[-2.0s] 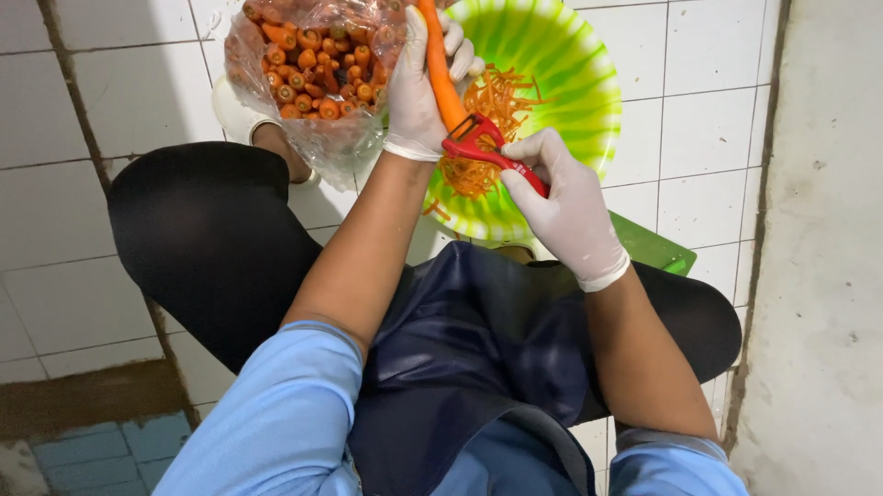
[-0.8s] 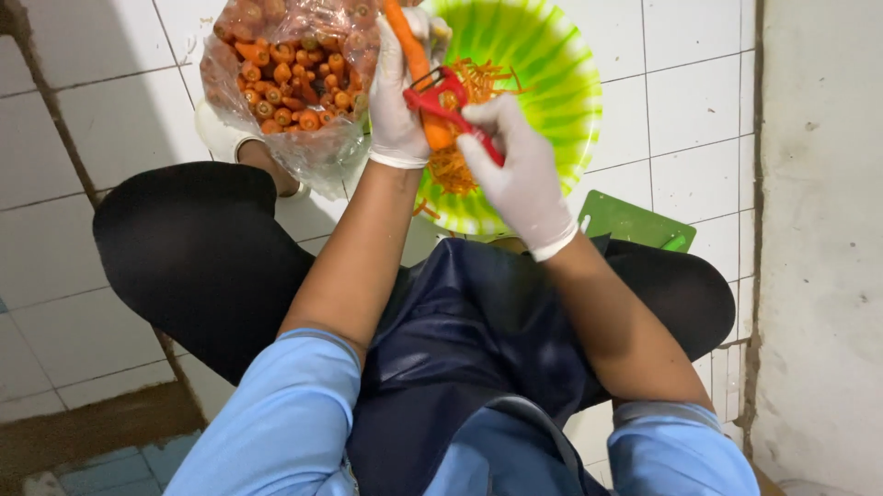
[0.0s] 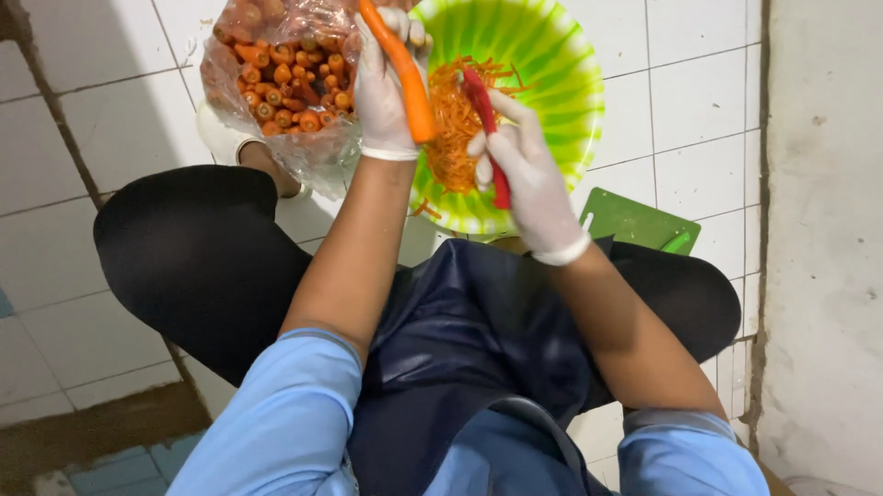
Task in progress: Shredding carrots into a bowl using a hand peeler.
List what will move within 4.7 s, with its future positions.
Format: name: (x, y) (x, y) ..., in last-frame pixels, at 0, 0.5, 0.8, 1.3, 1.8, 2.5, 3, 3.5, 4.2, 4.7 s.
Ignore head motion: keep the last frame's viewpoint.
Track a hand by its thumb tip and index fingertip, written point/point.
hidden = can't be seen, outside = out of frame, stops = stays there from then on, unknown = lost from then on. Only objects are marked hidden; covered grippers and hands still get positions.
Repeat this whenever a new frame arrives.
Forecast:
red hand peeler: (487, 127) (504, 103) (484, 102) (489, 118) (485, 132) (518, 96) (587, 58) (531, 105) (469, 163) (462, 132)
long curved carrot: (404, 69) (449, 82) (441, 76) (417, 63) (414, 69) (425, 77) (518, 124) (472, 84) (390, 63) (407, 70)
left hand: (359, 26)/(391, 34) (406, 49)/(433, 41) (404, 42)/(432, 34) (372, 27)/(405, 18) (377, 29)/(404, 27) (395, 29)/(419, 35) (514, 86)/(559, 67) (420, 43)/(448, 32) (332, 26)/(360, 7) (371, 37)/(398, 32)
right hand: (489, 145)/(487, 109) (463, 143)/(499, 82) (492, 136)/(487, 96) (501, 148)/(498, 115) (501, 163)/(495, 135) (518, 135)/(543, 79) (553, 89)/(558, 68) (521, 117)/(521, 107) (490, 179)/(487, 161) (479, 158)/(479, 139)

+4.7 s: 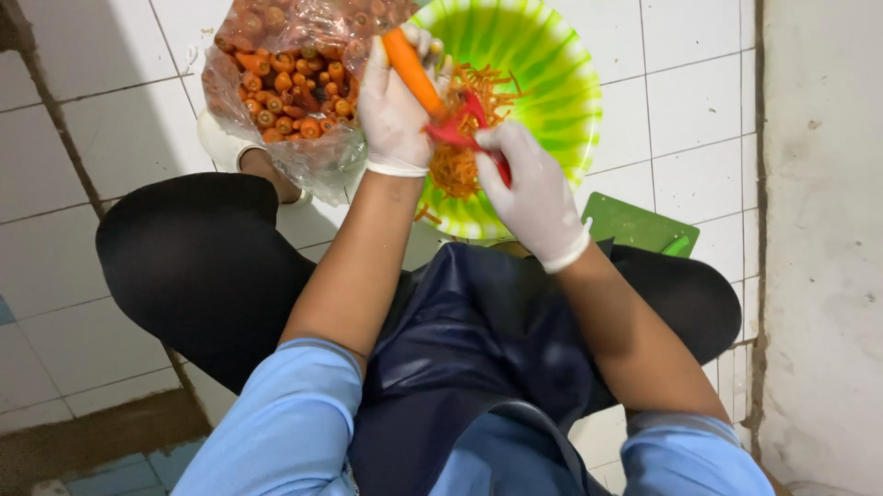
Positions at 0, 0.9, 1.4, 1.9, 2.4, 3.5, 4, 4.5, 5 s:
red hand peeler: (469, 138) (469, 152) (466, 117) (504, 139) (469, 111) (518, 174) (518, 122) (483, 149) (473, 102)
long curved carrot: (415, 76) (412, 82) (437, 75) (419, 79) (438, 73) (444, 83) (441, 75) (430, 76) (448, 90)
left hand: (380, 42)/(407, 37) (366, 31)/(398, 29) (400, 36)/(433, 30) (379, 23)/(413, 18) (409, 42)/(440, 41) (394, 35)/(430, 30) (390, 31)/(421, 23) (377, 33)/(409, 25) (393, 41)/(430, 35)
right hand: (486, 163)/(485, 145) (485, 180)/(482, 159) (484, 148)/(484, 122) (523, 164)/(522, 140) (482, 142)/(483, 117) (539, 191)/(537, 173) (534, 151)/(533, 122) (504, 173)/(501, 157) (490, 134)/(487, 112)

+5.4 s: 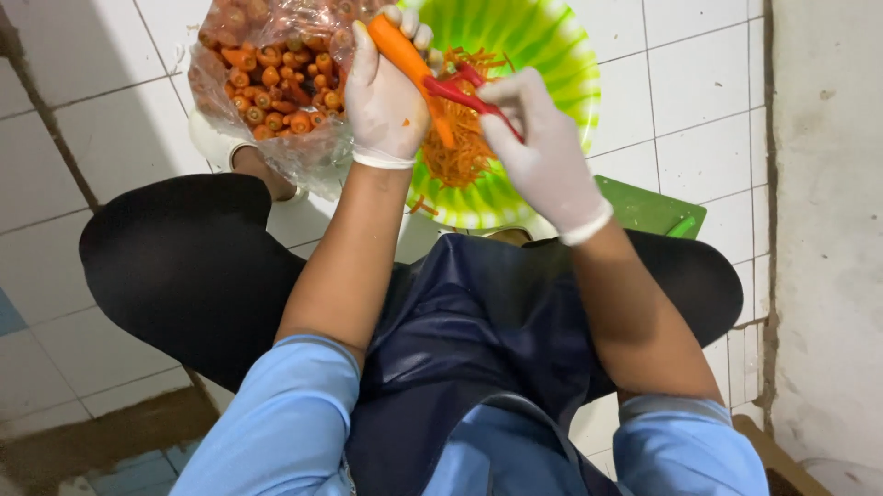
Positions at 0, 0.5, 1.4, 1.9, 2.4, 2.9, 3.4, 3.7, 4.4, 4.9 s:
red hand peeler: (472, 99) (482, 147) (447, 143) (497, 180) (573, 111) (593, 115) (649, 89) (592, 92) (482, 139) (472, 93)
long curved carrot: (418, 74) (398, 60) (386, 63) (379, 4) hidden hidden hidden hidden hidden hidden
slim tapered carrot: (497, 137) (497, 137) (497, 137) (497, 137) (497, 137) (515, 104) (534, 69) (523, 69) (413, 70) (419, 85)
left hand: (359, 28)/(393, 18) (330, 17)/(367, 11) (324, 24)/(350, 15) outside/(365, 7) (469, 53)/(467, 59) (497, 173)/(498, 168) (523, 100)/(525, 81) (502, 53)/(528, 31) (375, 35)/(400, 15) (373, 36)/(409, 33)
right hand: (490, 125)/(489, 100) (500, 167)/(496, 150) (467, 171)/(463, 151) (511, 192)/(509, 179) (586, 131)/(584, 116) (597, 138)/(593, 116) (653, 114)/(658, 89) (601, 127)/(608, 94) (501, 167)/(497, 144) (489, 123)/(486, 90)

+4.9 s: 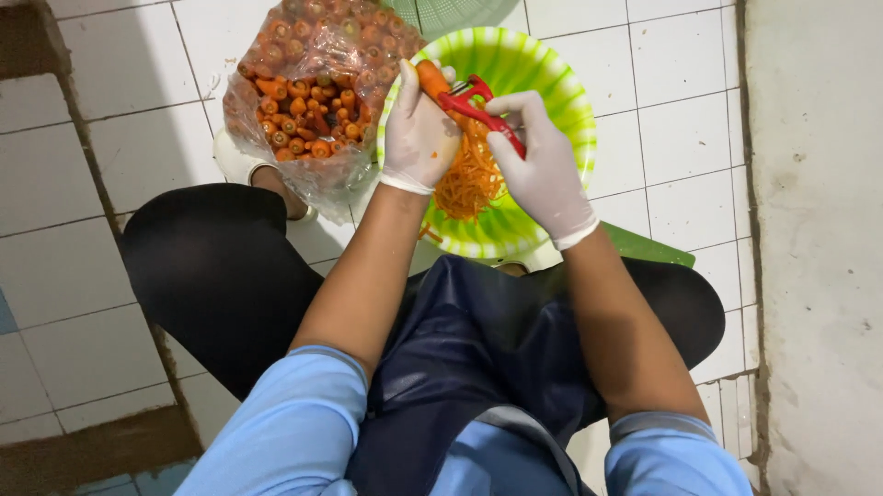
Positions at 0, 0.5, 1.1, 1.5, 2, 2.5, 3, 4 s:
red hand peeler: (481, 114) (471, 124) (460, 109) (493, 177) (483, 169) (495, 130) (492, 182) (498, 133)
slim tapered carrot: (444, 98) (451, 110) (450, 112) (421, 93) (436, 93) (454, 97) (443, 101) (472, 116)
left hand: (399, 65)/(430, 65) (412, 76)/(434, 78) (405, 72)/(433, 72) (373, 57)/(400, 56) (386, 59)/(409, 57) (408, 57)/(438, 64) (387, 61)/(414, 59) (429, 70)/(448, 69)
right hand: (495, 140)/(494, 112) (484, 152)/(479, 126) (477, 138)/(473, 112) (510, 196)/(501, 183) (499, 195)/(492, 173) (506, 159)/(507, 126) (508, 205)/(501, 184) (510, 162)/(511, 133)

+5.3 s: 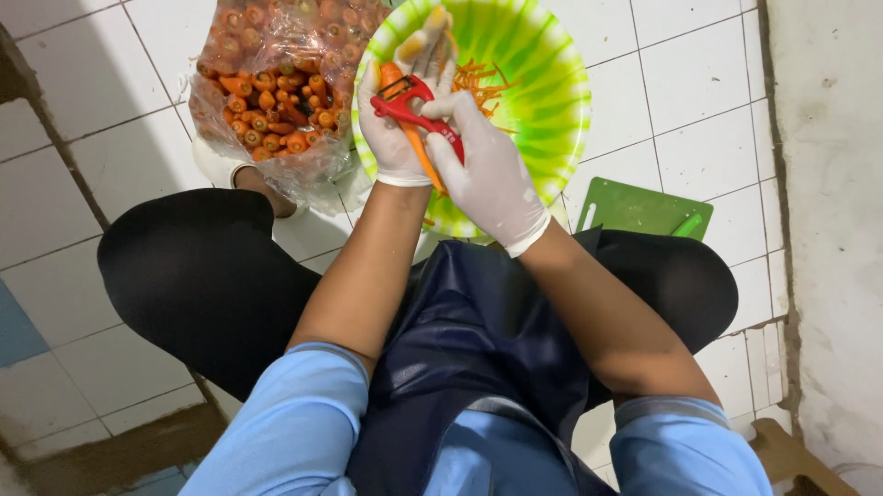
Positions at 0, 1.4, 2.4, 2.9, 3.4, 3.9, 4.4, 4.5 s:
red hand peeler: (417, 117) (584, 66) (461, 156) (460, 164) (454, 169) (442, 132) (450, 146) (462, 145)
slim tapered carrot: (411, 127) (509, 79) (381, 85) (383, 85) (373, 80) (384, 76) (390, 78) (404, 79)
left hand: (375, 65)/(412, 48) (499, 114)/(492, 72) (336, 49)/(365, 59) (341, 44)/(370, 64) (330, 42)/(359, 56) (344, 39)/(367, 48) (351, 36)/(373, 41) (366, 36)/(385, 43)
right hand: (435, 145)/(428, 118) (564, 69)/(556, 60) (483, 165)/(479, 151) (483, 181)/(476, 160) (476, 186)/(467, 166) (463, 161)/(458, 139) (473, 168)/(467, 145) (482, 165)/(476, 145)

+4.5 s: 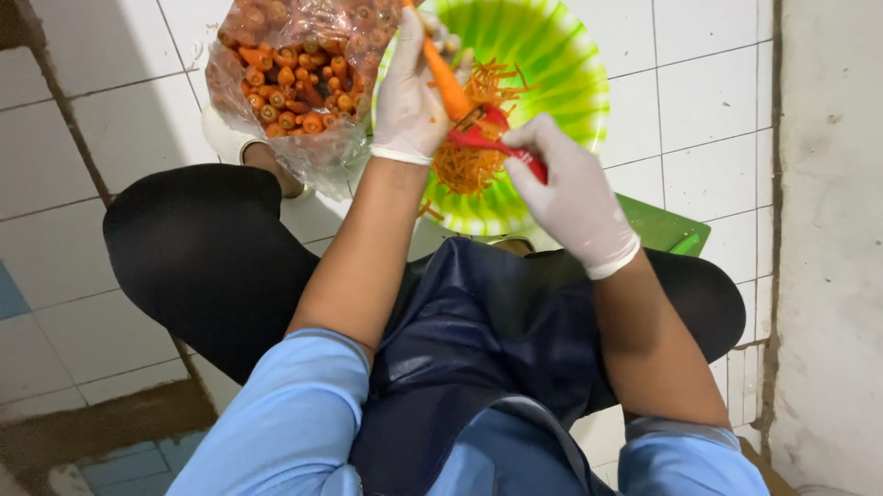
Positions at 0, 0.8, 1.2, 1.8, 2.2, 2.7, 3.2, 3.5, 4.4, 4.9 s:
red hand peeler: (497, 142) (479, 124) (495, 114) (502, 148) (503, 138) (508, 131) (525, 151) (503, 94) (533, 140) (539, 84)
slim tapered carrot: (440, 69) (423, 66) (434, 70) (429, 69) (436, 70) (454, 74) (411, 54) (459, 67) (435, 59) (481, 70)
left hand: (407, 19)/(425, 29) (389, 19)/(408, 22) (402, 15)/(420, 19) (391, 23)/(399, 37) (395, 17)/(415, 33) (420, 23)/(438, 23) (358, 5)/(376, 10) (420, 14)/(442, 16) (387, 6)/(405, 2) (437, 31)/(471, 25)
right hand: (514, 165)/(510, 144) (497, 154)/(496, 133) (512, 140)/(513, 117) (523, 160)/(520, 147) (522, 162)/(519, 145) (529, 155)/(526, 135) (545, 168)/(541, 154) (518, 124)/(521, 99) (549, 159)/(548, 143) (520, 114)/(514, 98)

